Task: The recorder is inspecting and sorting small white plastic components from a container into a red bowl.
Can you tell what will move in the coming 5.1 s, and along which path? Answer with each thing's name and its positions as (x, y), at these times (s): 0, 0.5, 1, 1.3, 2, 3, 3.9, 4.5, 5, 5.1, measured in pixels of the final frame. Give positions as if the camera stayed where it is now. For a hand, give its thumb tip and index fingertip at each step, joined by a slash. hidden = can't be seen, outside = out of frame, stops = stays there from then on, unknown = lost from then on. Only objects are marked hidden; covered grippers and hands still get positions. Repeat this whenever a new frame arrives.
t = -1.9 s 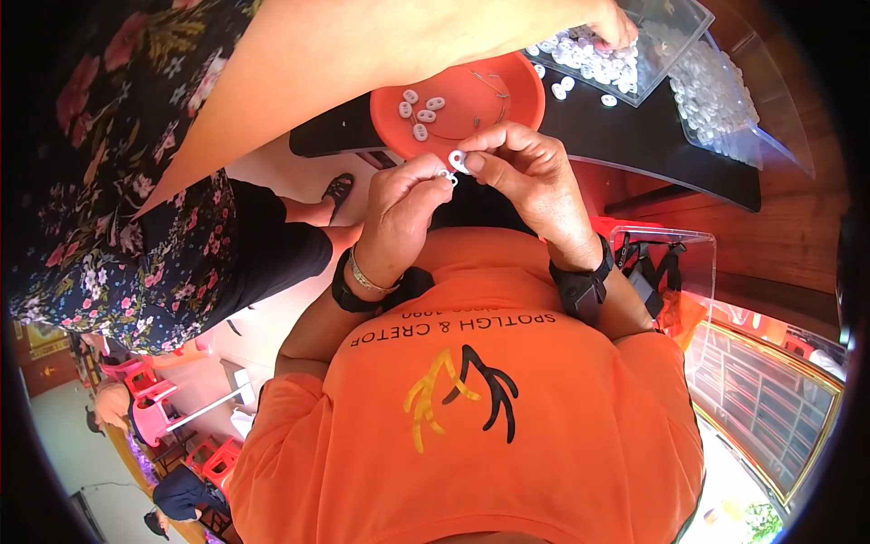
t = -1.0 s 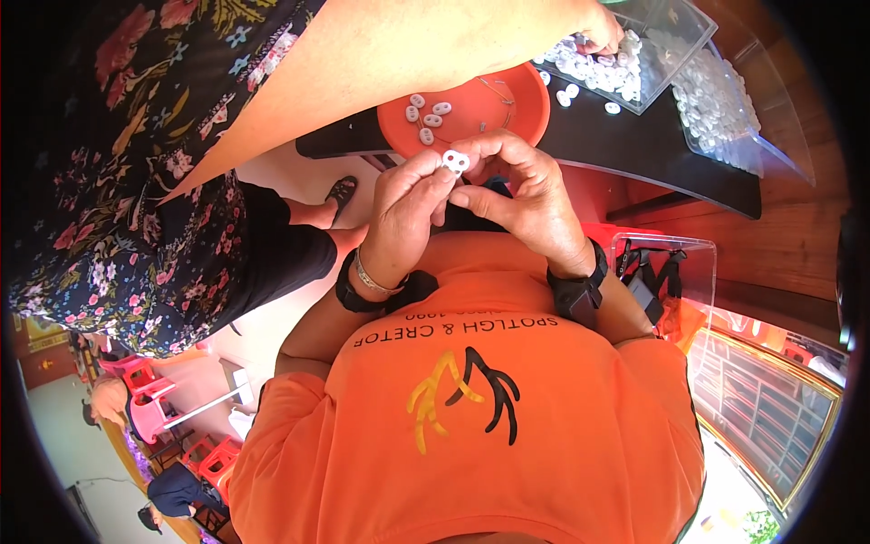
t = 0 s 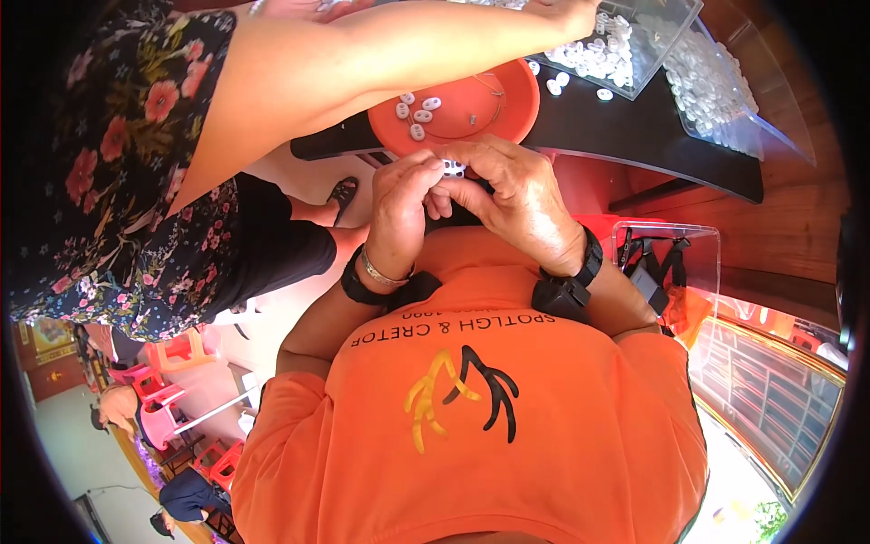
left hand: (431, 163)/(447, 186) (436, 162)/(445, 192) (428, 162)/(442, 186) (437, 154)/(438, 184) (415, 133)/(437, 155) (370, 133)/(393, 151) (375, 134)/(394, 154) (373, 128)/(391, 144) (367, 127)/(384, 141) (367, 127)/(384, 141)
right hand: (449, 186)/(448, 154) (449, 187)/(450, 165) (444, 186)/(446, 160) (449, 175)/(460, 154) (542, 72)/(549, 73) (441, 89)/(435, 80) (492, 59)/(487, 53) (505, 1)/outside (566, 15)/(566, 18) (560, 10)/(559, 12)

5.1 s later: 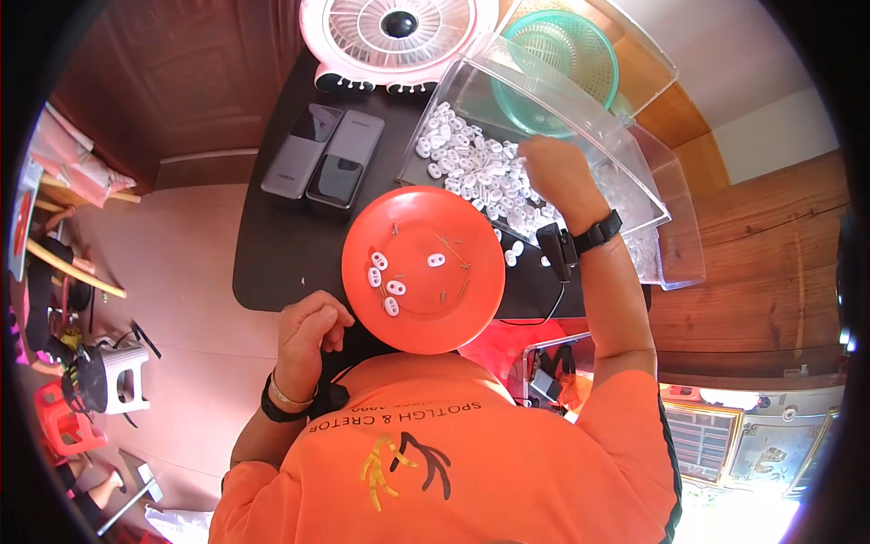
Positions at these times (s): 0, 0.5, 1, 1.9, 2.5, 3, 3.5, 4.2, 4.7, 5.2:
small white plastic insert: hidden hidden hidden (504, 137) (447, 336) (429, 343) (427, 340) (417, 360) (396, 346) (384, 347)
left hand: (329, 309)/(346, 324) (328, 314)/(347, 328) (328, 314)/(347, 329) (333, 314)/(351, 327) (439, 342)/(447, 355) (427, 346)/(425, 352) (426, 347)/(423, 351) (411, 355)/(411, 364) (392, 349)/(393, 358) (381, 350)/(382, 359)
right hand: (532, 159)/(529, 159) (510, 159)/(509, 158) (508, 142)/(506, 144) (513, 138)/(515, 136) (461, 339)/(461, 336) (449, 350)/(448, 341) (443, 348)/(443, 342) (435, 368)/(430, 360) (433, 324)/(427, 317) (403, 256)/(393, 248)

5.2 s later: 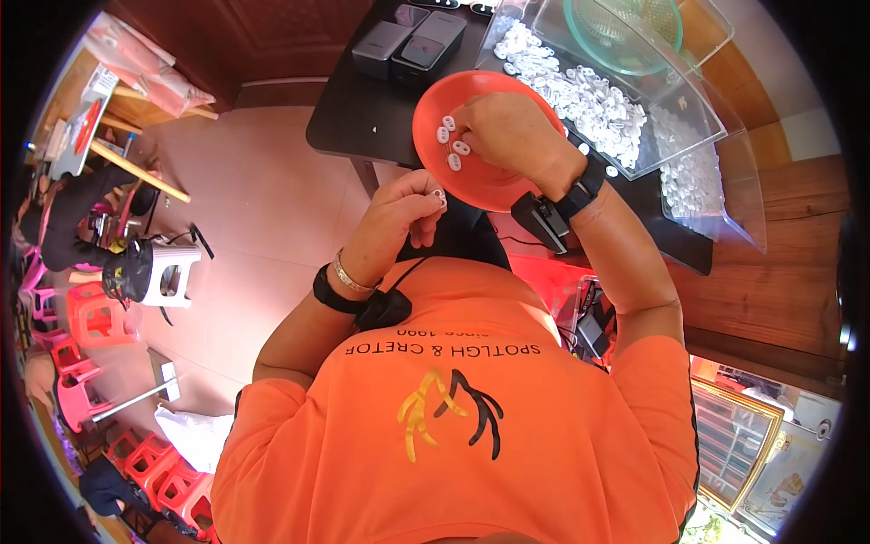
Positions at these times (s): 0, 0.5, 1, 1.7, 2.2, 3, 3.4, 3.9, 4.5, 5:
white oval two-hole plastic shell: (504, 133) (504, 133) (504, 133) (504, 133) (504, 133) (478, 180) (481, 183) (468, 190) (484, 178) (477, 177)
small white plastic insert: (439, 196) (437, 189) (473, 187) (473, 201) (457, 186) (467, 181) (459, 182) (459, 181) (467, 189) (459, 188)
left hand: (435, 197)/(435, 210) (433, 191)/(436, 203) (474, 185)/(467, 202) (474, 204)/(458, 222) (453, 186)/(453, 202) (458, 178)/(467, 193) (450, 179)/(462, 194) (452, 179)/(460, 195) (462, 186)/(449, 208) (458, 188)/(454, 204)
right hand: (471, 134)/(463, 127) (480, 124)/(479, 113) (508, 168)/(500, 169) (481, 198)/(487, 205) (514, 131)/(514, 122) (493, 185)/(485, 170) (491, 194)/(484, 172) (487, 201)/(480, 192) (498, 173)/(490, 169) (490, 176)/(486, 169)

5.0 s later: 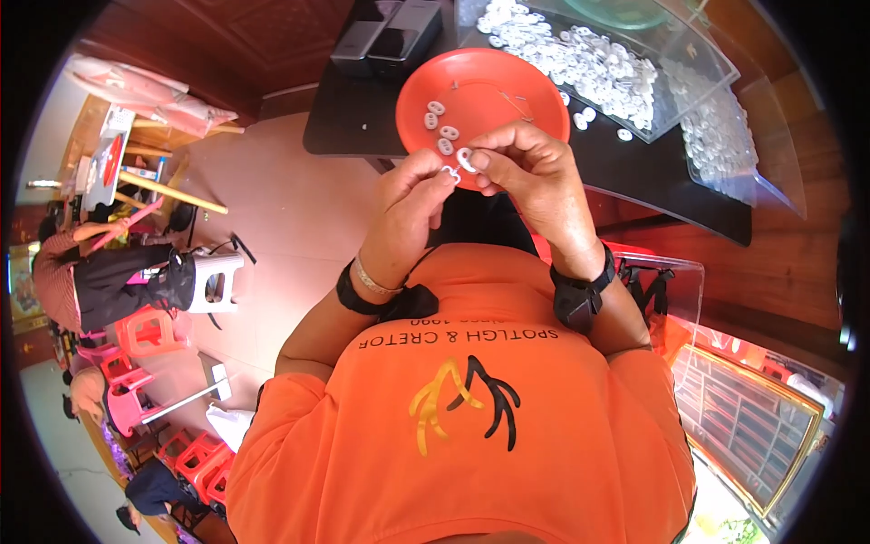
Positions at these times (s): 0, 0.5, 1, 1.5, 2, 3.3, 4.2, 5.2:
small white plastic insert: (451, 174) (471, 179) (471, 176) (474, 175) (472, 175) (457, 175) (463, 175) (458, 180)
left hand: (449, 174)/(448, 191) (466, 182)/(464, 192) (466, 180)/(465, 188) (469, 180)/(465, 190) (466, 181)/(464, 194) (450, 180)/(447, 188) (457, 181)/(454, 189) (459, 187)/(458, 193)

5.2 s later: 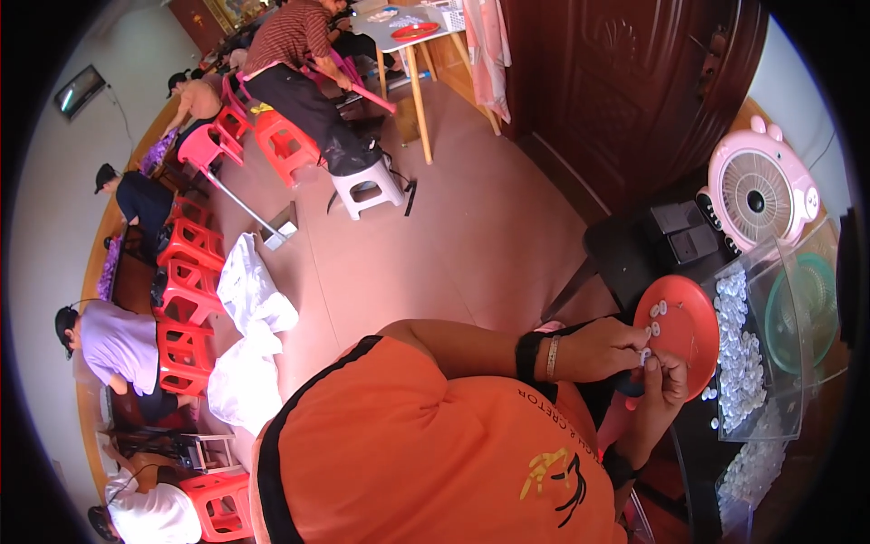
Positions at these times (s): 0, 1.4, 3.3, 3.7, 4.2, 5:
white oval two-hole plastic shell: (646, 355) (646, 357) (638, 358) (637, 361) (636, 362) (630, 369)
left hand: (640, 362)/(632, 364) (639, 363)/(628, 362) (635, 343)/(619, 359) (633, 348)/(617, 361) (630, 348)/(617, 364) (626, 353)/(609, 365)
right hand: (650, 359)/(652, 355) (651, 362)/(652, 355) (626, 364)/(644, 350) (626, 368)/(641, 356) (626, 367)/(642, 359) (623, 371)/(634, 366)

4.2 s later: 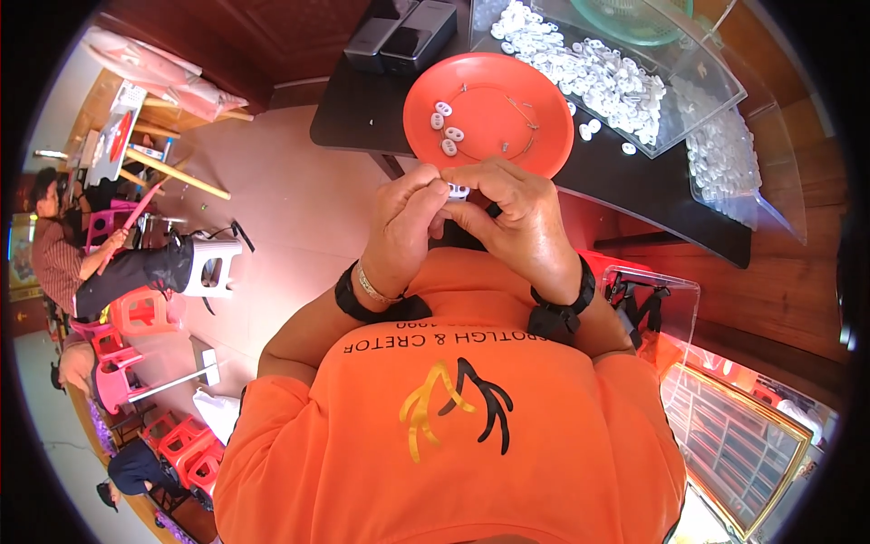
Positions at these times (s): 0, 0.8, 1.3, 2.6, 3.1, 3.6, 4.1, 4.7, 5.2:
small white plastic insert: hidden hidden hidden hidden hidden hidden hidden (557, 40) (459, 79)
left hand: (436, 185)/(444, 210) (439, 193)/(439, 219) (433, 184)/(438, 207) (425, 173)/(436, 185) (393, 150)/(404, 162) (393, 136)/(405, 147) (394, 132)/(405, 141) (463, 101)/(470, 117) (464, 89)/(463, 107)
right hand: (452, 206)/(455, 183) (453, 211)/(456, 198) (455, 212)/(459, 186) (594, 92)/(590, 85) (612, 60)/(610, 63) (582, 46)/(581, 49) (593, 51)/(592, 52) (568, 41)/(556, 35) (475, 81)/(467, 79)

